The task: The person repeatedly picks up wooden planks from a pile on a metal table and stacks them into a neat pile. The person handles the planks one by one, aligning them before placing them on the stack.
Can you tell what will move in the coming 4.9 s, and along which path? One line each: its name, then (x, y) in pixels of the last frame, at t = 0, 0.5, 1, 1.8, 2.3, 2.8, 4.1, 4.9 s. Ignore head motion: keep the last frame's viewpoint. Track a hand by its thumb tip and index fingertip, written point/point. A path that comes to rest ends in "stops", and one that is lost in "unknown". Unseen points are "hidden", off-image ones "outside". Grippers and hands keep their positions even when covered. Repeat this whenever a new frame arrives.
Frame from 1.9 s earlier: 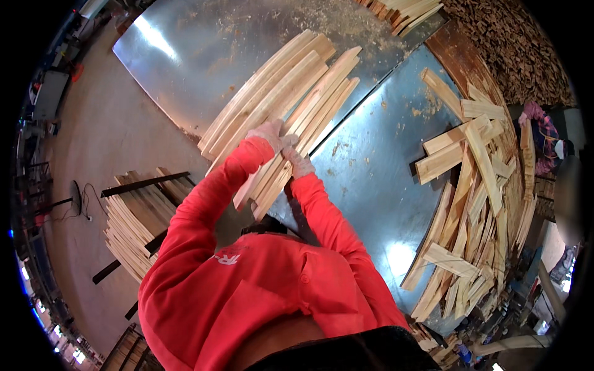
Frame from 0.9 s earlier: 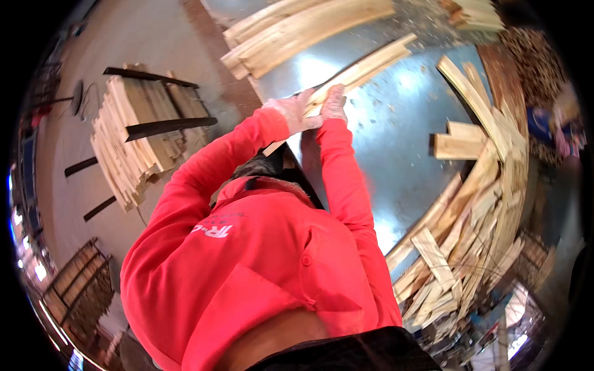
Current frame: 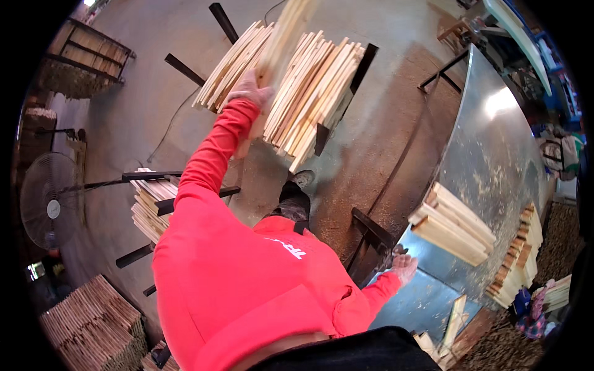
bundle of curved wooden planks: (277, 56) (247, 68) hidden hidden hidden hidden hidden hidden
yellowish wooden plank: (455, 320) (455, 320) (455, 320) (455, 320) (455, 320) (439, 337) (418, 307) (451, 298)
pinkish knotted wooden plank: (414, 349) (414, 349) (414, 349) (414, 349) (417, 357) (420, 353) (412, 297) (422, 308)
pale wooden plank: (424, 342) (424, 342) (424, 342) (424, 342) (424, 342) (423, 345) (374, 329) (374, 329)
tan wooden plank: hidden hidden hidden (431, 367) (431, 367) (431, 367) (429, 327) (391, 323)
left hand: (273, 90)/(259, 70) (241, 87)/(229, 78) (378, 86)/(388, 85) (431, 213)/(455, 192) (447, 300)/(468, 300) (431, 309)/(435, 302) (372, 291)/(370, 287) (417, 284)/(416, 277)
right hand: (417, 261)/(412, 259) (403, 274)/(403, 269) (423, 250)/(426, 255) (426, 285)/(428, 294) (409, 342)/(402, 354) (413, 337)/(409, 351) (436, 330)/(444, 325) (387, 334)/(398, 332)

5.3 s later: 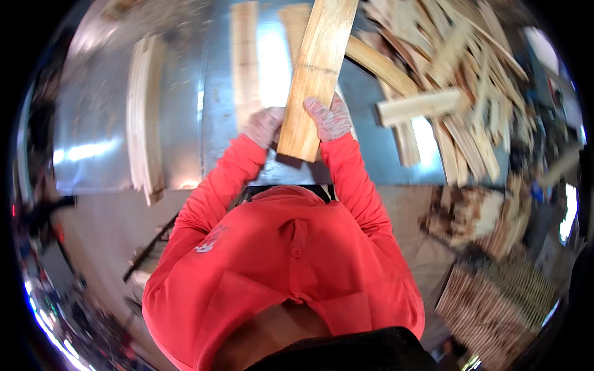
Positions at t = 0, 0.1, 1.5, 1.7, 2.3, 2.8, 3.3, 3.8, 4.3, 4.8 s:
yellowish wooden plank: (317, 74) (389, 90) (493, 199) hidden hidden hidden hidden hidden hidden hidden
tan wooden plank: (295, 28) (295, 28) (295, 28) (295, 28) (295, 28) (297, 78) (307, 33) stops
golden curved wooden plank: (381, 65) (381, 65) (381, 65) (381, 65) (381, 65) (373, 36) (337, 77) (291, 69) (341, 95) (340, 93)
light curved wooden plank: hidden hidden hidden hidden outside outside outside outside (275, 64) (383, 36)
left hand: (282, 114)/(286, 115) (297, 100)/(300, 101) (397, 97)/(387, 85) (396, 115)/(384, 100) (302, 116)/(266, 113) (308, 125)/(283, 107) (316, 122)/(299, 112) (296, 98)/(286, 99) (296, 93)/(288, 96) (323, 129)/(312, 131)
right hand: (306, 105)/(310, 95) (368, 126)/(372, 117) (490, 198)/(487, 197) (493, 199)/(492, 197) (410, 116)/(415, 93) (388, 84)/(400, 63) (354, 29)/(347, 6) (365, 35)/(377, 9) (346, 112)/(345, 72) (403, 79)/(387, 71)

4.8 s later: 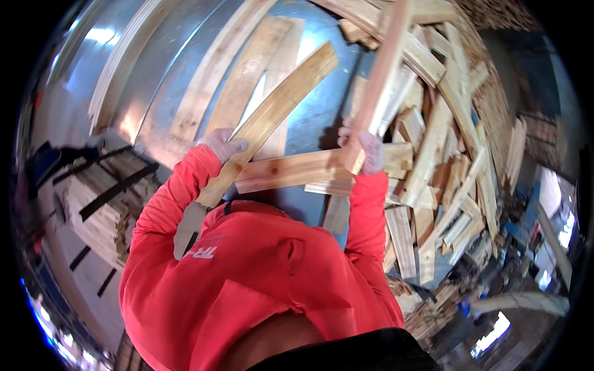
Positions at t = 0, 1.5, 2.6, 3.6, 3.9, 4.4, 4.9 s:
tan wooden plank: (244, 79) (244, 79) (244, 79) (241, 84) (233, 73) outside outside
golden curved wooden plank: (271, 116) (134, 187) hidden hidden hidden hidden hidden
light curved wooden plank: (381, 79) (321, 72) (308, 60) (279, 68) (255, 47) outside outside
smooth curved wooden plank: hidden hidden hidden (421, 12) (421, 12) outside outside
left hand: (246, 145)/(240, 142) (144, 202)/(139, 194) (112, 209)/(116, 208) (235, 125)/(245, 112) (222, 112)/(236, 117) (211, 11)/(228, 4) (245, 6)/(256, 4)
right hand: (358, 132)/(349, 115) (313, 56)/(307, 52) (269, 121)/(306, 100) (242, 134)/(255, 111) (223, 111)/(261, 85) (414, 1)/(441, 7) (346, 21)/(385, 17)

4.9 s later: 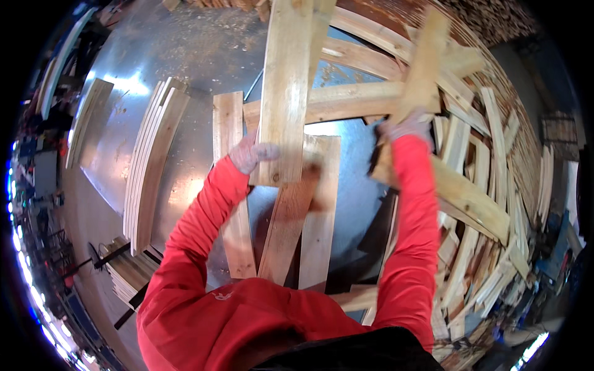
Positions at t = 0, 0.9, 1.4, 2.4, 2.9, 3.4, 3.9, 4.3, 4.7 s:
pinkish knotted wooden plank: (232, 176) (232, 176) (232, 176) (232, 176) (232, 176) (239, 171) (236, 231) (221, 226) (232, 213)
tan wooden plank: (320, 32) (312, 8) outside hidden hidden hidden hidden hidden hidden
light curved wooden plank: (286, 88) (305, 10) outside hidden hidden hidden hidden hidden hidden
smooth curved wooden plank: (422, 65) (343, 151) (447, 174) (347, 200) (281, 210) (193, 214) (211, 205) (181, 237) (192, 194)
cream curved wooden plank: (381, 37) (381, 37) (422, 52) (269, 231) (169, 249) (141, 226) (175, 233) (132, 271) hidden
left hand: (274, 148)/(285, 126) (286, 47)/(281, 33) (377, 49)/(383, 24) (266, 215)/(269, 206) (207, 219)/(206, 207) (197, 234)/(200, 216) (224, 217)/(208, 201) (186, 237)/(184, 222) (212, 246)/(224, 230)
right hand: (386, 125)/(427, 111) (313, 248)/(320, 216) (372, 237)/(374, 212) (296, 248)/(328, 225) (268, 231)/(323, 188) (228, 243)/(244, 216) (240, 284)/(229, 253) (207, 282)/(224, 240) (217, 279)/(231, 247)

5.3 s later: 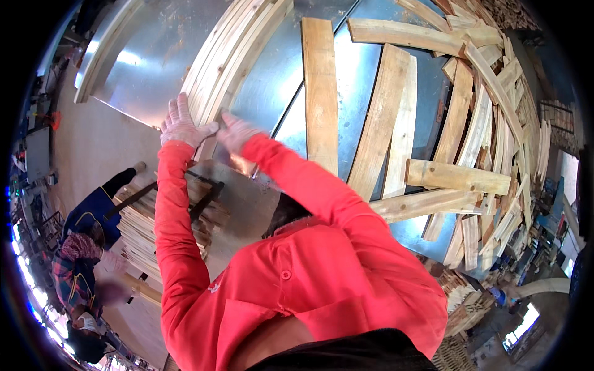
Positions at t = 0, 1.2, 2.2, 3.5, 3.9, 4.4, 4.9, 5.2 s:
brownish wooden plank: (379, 121) (379, 121) (379, 121) (334, 114) (345, 107) (350, 100) (350, 100) (348, 89)
long tan wooden plank: (407, 34) (407, 34) (388, 48) (371, 118) (359, 106) outside hidden hidden
honey-colored wooden plank: (320, 93) (372, 46) outside hidden hidden hidden hidden hidden
pale pink curved wooden plank: (497, 97) (497, 97) (498, 81) (460, 140) (460, 140) (456, 104) (457, 108) (442, 138)
left hand: (209, 119)/(179, 92) (356, 88)/(332, 74) (385, 21)/outside (314, 150)/(323, 152) (358, 190)/(347, 157) (353, 25)/(346, 22) (361, 63)/(343, 29) (336, 155)/(328, 122)
right hand: (218, 134)/(228, 110) (419, 147)/(439, 129) (475, 72)/(483, 53) (410, 131)/(400, 113) (372, 132)/(389, 112) (400, 145)/(426, 134) (426, 154)/(421, 140) (416, 158)/(401, 130)

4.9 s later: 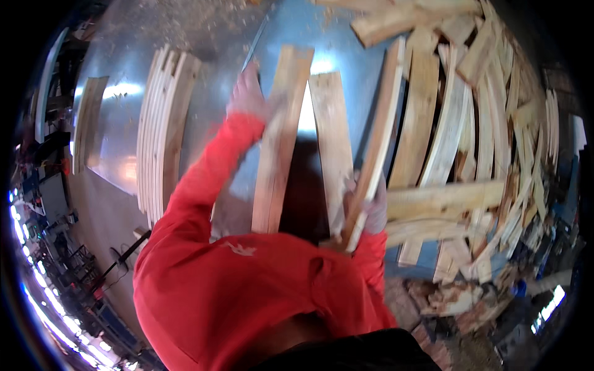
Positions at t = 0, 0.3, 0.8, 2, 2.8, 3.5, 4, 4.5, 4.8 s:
pale wooden plank: (333, 148) (333, 148) (332, 145) (153, 292) hidden hidden hidden hidden hidden
reddish streaked wooden plank: (418, 230) (418, 230) (418, 230) (418, 230) (384, 239) (366, 182) (285, 209) (256, 192) (207, 154)
yellow plank with dark knots: (445, 199) (445, 199) (445, 199) (445, 199) (445, 199) (445, 199) (419, 196) (292, 188) (233, 166)
brownish wooden plank: (281, 137) (278, 126) (258, 170) (253, 221) (253, 221) (296, 186) (268, 204) (243, 198) (198, 159)
pale pink curved wooden plank: (379, 139) (334, 202) (263, 185) (253, 248) (253, 248) (312, 208) (279, 229) (244, 220) (192, 172)
left hand: (281, 96)/(252, 65) (279, 196)/(262, 167) (262, 201)/(255, 184) (175, 297)/(172, 292) (214, 262)/(214, 255) (290, 221)/(265, 196) (272, 235)/(263, 212) (242, 208)/(261, 201) (186, 188)/(179, 182)
right hand: (361, 194)/(369, 167) (342, 203)/(334, 165) (319, 176)/(355, 150) (322, 189)/(342, 161) (371, 242)/(373, 215) (415, 125)/(410, 121) (420, 210)/(420, 174) (282, 157)/(275, 154) (212, 158)/(234, 130)

